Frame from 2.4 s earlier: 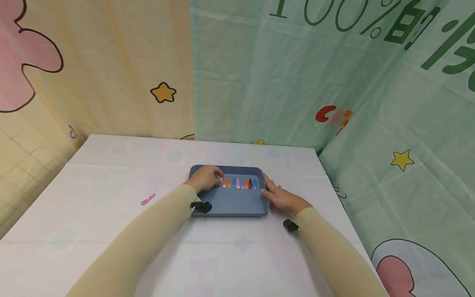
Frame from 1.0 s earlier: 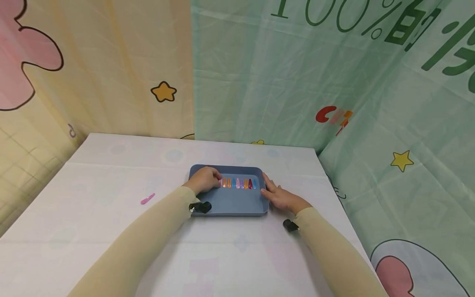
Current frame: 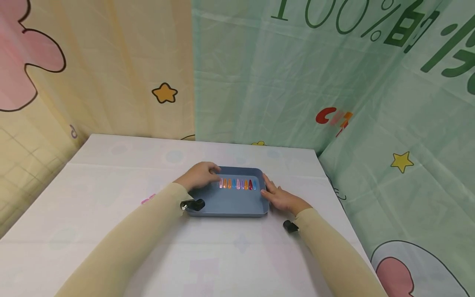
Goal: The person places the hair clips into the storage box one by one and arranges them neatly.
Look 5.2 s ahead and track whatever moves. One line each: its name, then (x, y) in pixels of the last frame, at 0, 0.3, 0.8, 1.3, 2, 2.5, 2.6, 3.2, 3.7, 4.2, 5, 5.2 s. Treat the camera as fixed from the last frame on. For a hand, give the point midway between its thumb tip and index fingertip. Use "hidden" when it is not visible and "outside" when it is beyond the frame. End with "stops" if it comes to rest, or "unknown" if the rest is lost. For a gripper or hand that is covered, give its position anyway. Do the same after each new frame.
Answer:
pink hair clip: (148, 199) (148, 199) (148, 199) (148, 198) (150, 198) (150, 198) (151, 198) (151, 196) (150, 190) (162, 178) (193, 170) (201, 171)
left hand: (218, 176) (200, 168) (157, 185) (146, 202) (147, 204) (147, 204) (148, 204) (149, 200) (147, 194) (161, 179) (192, 172) (200, 172)

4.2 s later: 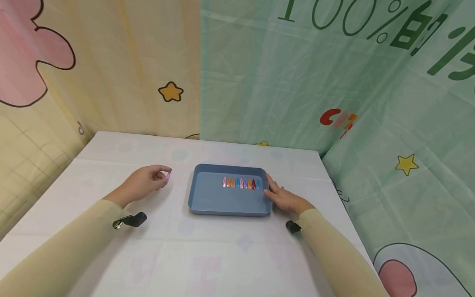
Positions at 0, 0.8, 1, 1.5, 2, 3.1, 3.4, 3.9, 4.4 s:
pink hair clip: (167, 176) (198, 169) (205, 170) (216, 170) (219, 170) (221, 179) stops
left hand: (166, 177) (197, 170) (205, 171) (215, 171) (218, 171) (219, 179) (220, 181) stops

